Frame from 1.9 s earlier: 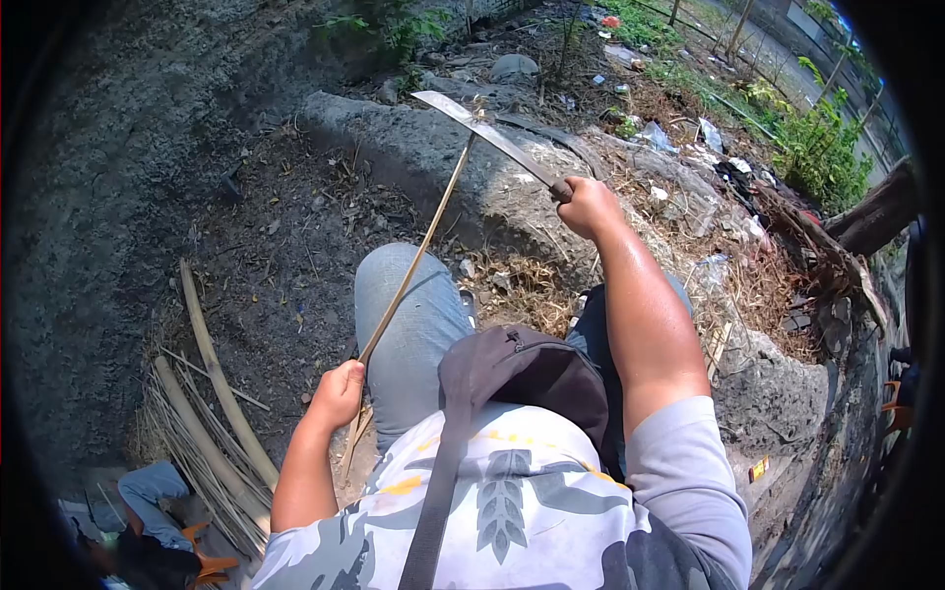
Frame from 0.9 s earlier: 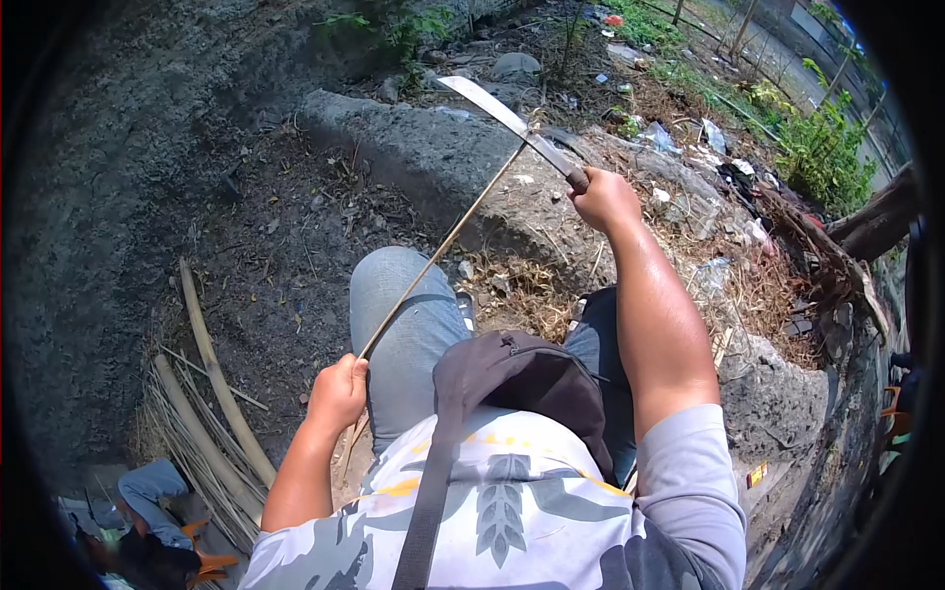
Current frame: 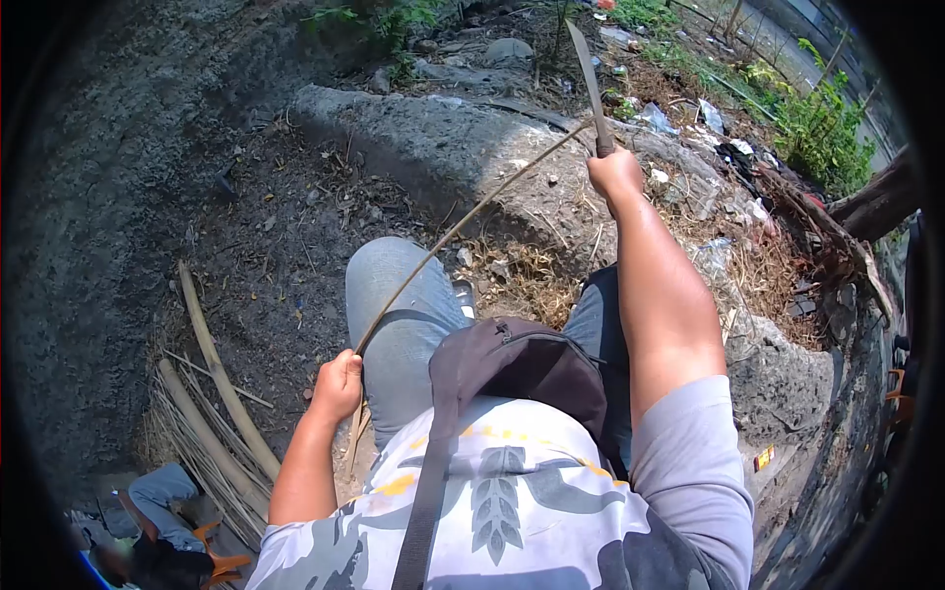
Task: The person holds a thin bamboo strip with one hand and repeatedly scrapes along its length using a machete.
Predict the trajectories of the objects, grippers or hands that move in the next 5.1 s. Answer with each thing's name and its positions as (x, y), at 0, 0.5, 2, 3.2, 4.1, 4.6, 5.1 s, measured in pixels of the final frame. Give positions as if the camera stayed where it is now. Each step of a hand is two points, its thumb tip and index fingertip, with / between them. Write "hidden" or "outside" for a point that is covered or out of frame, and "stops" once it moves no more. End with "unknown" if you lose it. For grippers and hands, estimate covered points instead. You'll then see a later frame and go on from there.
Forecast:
machete with a dark wooden handle: (595, 100) (581, 69) (525, 43) (401, 203) (410, 209) (403, 199) (402, 170)
thin bamboo strip: (433, 254) (416, 250) (365, 223) (403, 256) (406, 261) (390, 271) (372, 266)
left hand: (359, 355)/(353, 370) (359, 354)/(354, 372) (366, 340)/(372, 342) (427, 283)/(394, 287) (403, 271)/(387, 291) (386, 281)/(374, 299) (356, 304)/(352, 320)
right hand: (592, 160)/(602, 160) (572, 135)/(586, 138) (568, 143)/(585, 139) (514, 217)/(514, 203) (518, 215)/(517, 203) (507, 217)/(512, 203) (518, 204)/(514, 188)

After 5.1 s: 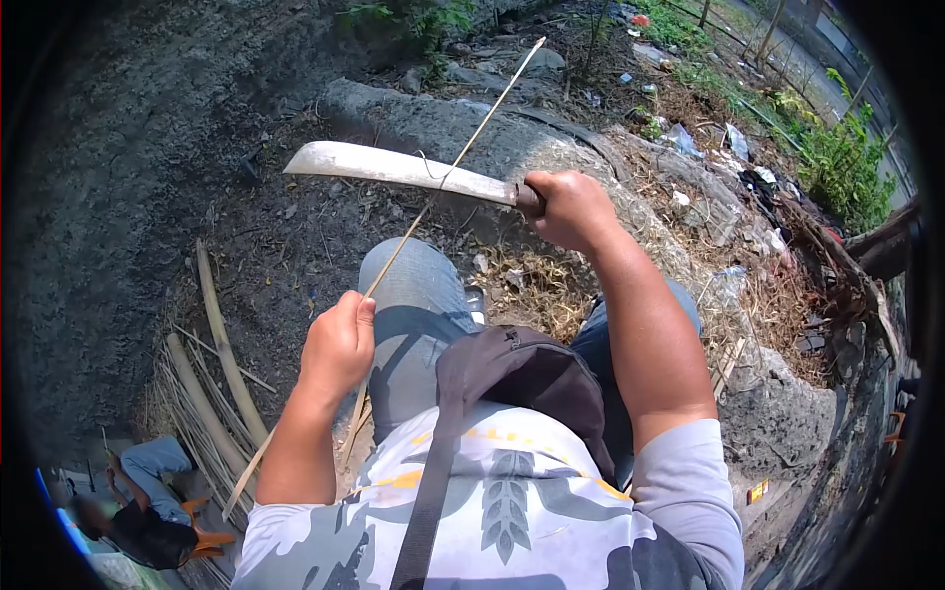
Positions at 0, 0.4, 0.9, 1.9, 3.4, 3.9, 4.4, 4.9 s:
machete with a dark wooden handle: (424, 173) (454, 152) (418, 233) (512, 117) (486, 142) (522, 122) (464, 185) (505, 126)
thin bamboo strip: (387, 264) (397, 267) (390, 285) (365, 297) (363, 301) (350, 300) (336, 316) (343, 294)
left hand: (367, 300)/(362, 315) (379, 301)/(371, 314) (381, 307)/(372, 319) (342, 338)/(335, 354) (343, 337)/(332, 353) (313, 345)/(300, 364) (316, 342)/(302, 360) (297, 349)/(287, 363)
right hand: (535, 216)/(533, 200) (558, 192)/(563, 184) (526, 231)/(525, 220) (578, 187)/(585, 178) (548, 220)/(563, 212) (587, 190)/(594, 179) (555, 226)/(554, 210) (591, 194)/(591, 183)

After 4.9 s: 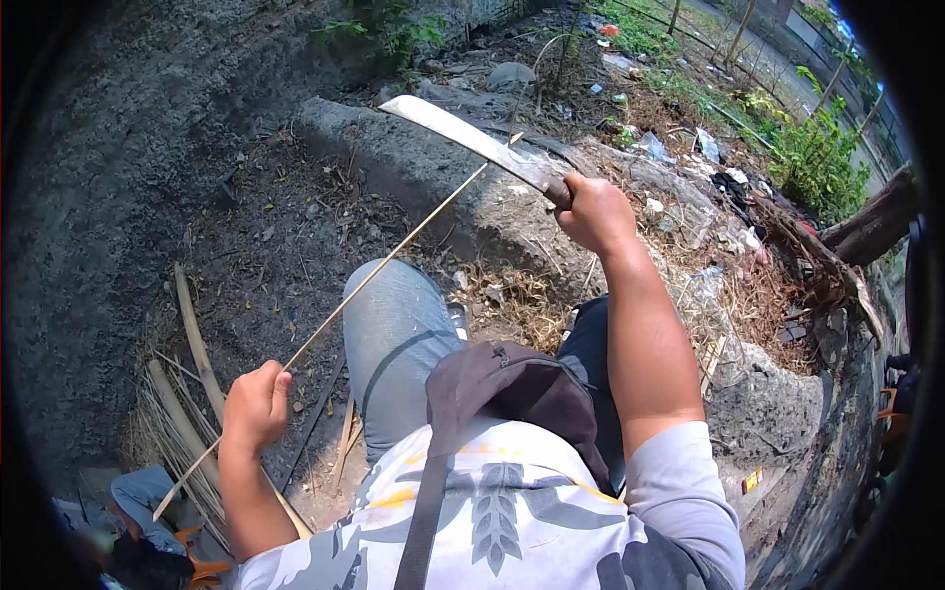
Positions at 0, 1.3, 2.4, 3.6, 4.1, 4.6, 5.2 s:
machete with a dark wooden handle: (484, 145) (540, 119) (594, 103) (651, 132) (631, 121) (639, 136) (645, 165)
thin bamboo strip: (331, 317) (325, 310) (399, 245) (458, 275) (461, 277) (474, 285) (472, 323)
left hand: (288, 374)/(278, 388) (287, 395)/(279, 415) (383, 340)/(372, 350) (415, 344)/(404, 335) (412, 347)/(402, 334) (378, 384)/(347, 332) (344, 475)/(334, 479)
right hand: (570, 208)/(570, 197) (567, 191)/(569, 186) (555, 161)/(559, 171) (611, 136)/(603, 144) (585, 144)/(582, 158) (581, 155)/(581, 162) (602, 161)/(603, 166)

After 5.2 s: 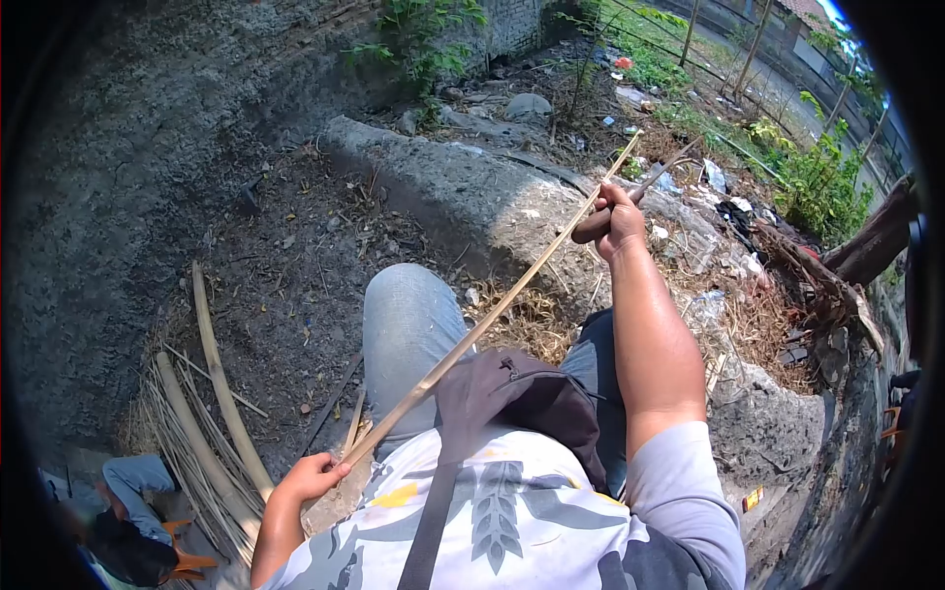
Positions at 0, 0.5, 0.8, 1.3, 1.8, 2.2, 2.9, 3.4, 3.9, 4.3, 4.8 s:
machete with a dark wooden handle: (644, 186) (664, 197) (629, 131) (443, 204) (432, 229) (437, 212) (429, 238) (465, 161) (471, 166) (462, 181) (449, 216)
thin bamboo strip: (484, 323) (390, 241) (423, 210) (469, 201) (487, 209) (469, 229) (467, 221) (424, 208) (433, 214) (455, 211) (480, 212)
left hand: (349, 468)/(338, 473) (327, 425)/(324, 440) (357, 346)/(346, 360) (412, 285)/(390, 306) (416, 303)/(394, 321) (397, 328)/(383, 345) (380, 340)/(369, 356) (363, 348)/(356, 368) (367, 354)/(360, 372) (373, 348)/(364, 364) (389, 338)/(378, 348)
right hand: (605, 182)/(607, 187) (630, 184)/(631, 192) (580, 183)/(590, 190) (538, 239)/(537, 224) (534, 245)/(537, 233) (532, 253)/(532, 238) (531, 261)/(530, 247) (544, 237)/(543, 223) (554, 234)/(548, 222) (558, 230)/(559, 226) (555, 250)/(549, 236)

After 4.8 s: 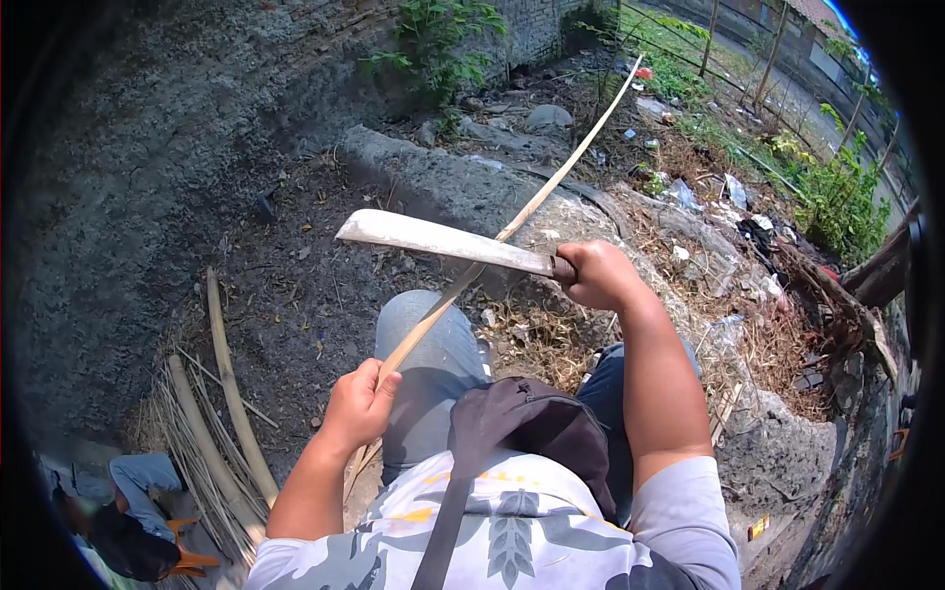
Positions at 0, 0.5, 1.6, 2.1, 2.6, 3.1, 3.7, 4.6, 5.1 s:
machete with a dark wooden handle: (464, 245) (470, 243) (451, 247) (520, 171) (473, 216) (452, 287) (443, 300) (475, 226) (487, 226)
thin bamboo strip: (496, 243) (494, 244) (464, 231) (464, 239) (489, 257) (506, 246) (502, 238) (495, 242) (485, 247)
right hand: (574, 283)/(568, 268) (566, 286)/(568, 269) (556, 285)/(556, 270) (576, 251)/(580, 243) (570, 265)/(568, 255) (554, 288)/(548, 276) (543, 294)/(547, 283) (570, 277)/(567, 264) (564, 278)/(568, 267)

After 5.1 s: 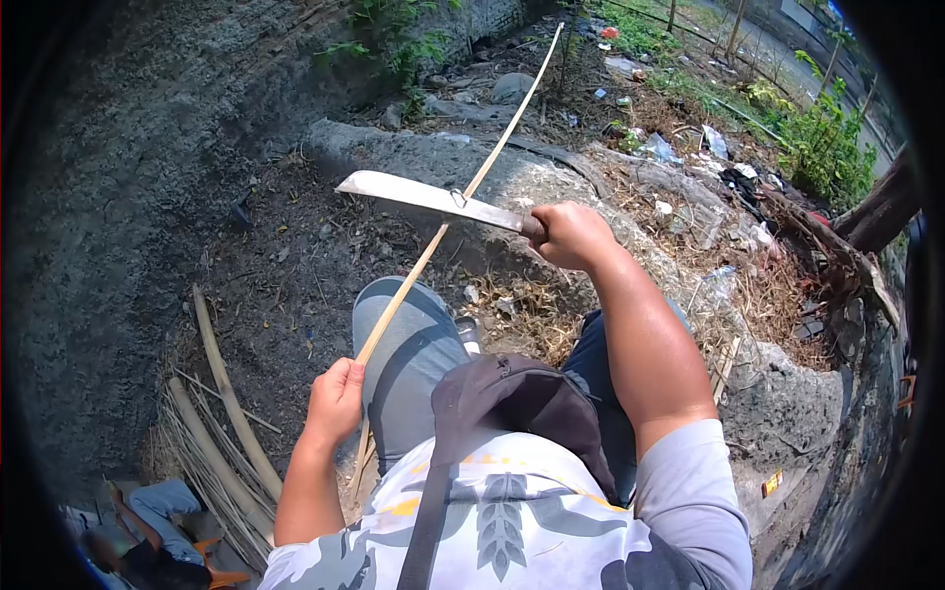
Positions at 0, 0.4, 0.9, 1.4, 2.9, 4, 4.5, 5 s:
machete with a dark wooden handle: (447, 202) (391, 280) (420, 199) (415, 220) (555, 89) (425, 194) (484, 130) (408, 248)
thin bamboo strip: (447, 224) (442, 207) (449, 228) (399, 228) (422, 218) (447, 213) (413, 201) (453, 227)
left hand: (359, 365)/(358, 383) (364, 363)/(367, 382) (354, 381)/(353, 400) (310, 409)/(312, 428) (338, 412)/(334, 423) (371, 333)/(353, 355) (338, 349)/(329, 373) (364, 346)/(351, 367)
right hand: (535, 246)/(538, 234) (499, 273)/(496, 263) (522, 244)/(523, 231) (524, 240)/(526, 229) (563, 189)/(578, 190) (526, 245)/(517, 230) (564, 206)/(566, 190) (523, 254)/(522, 241)

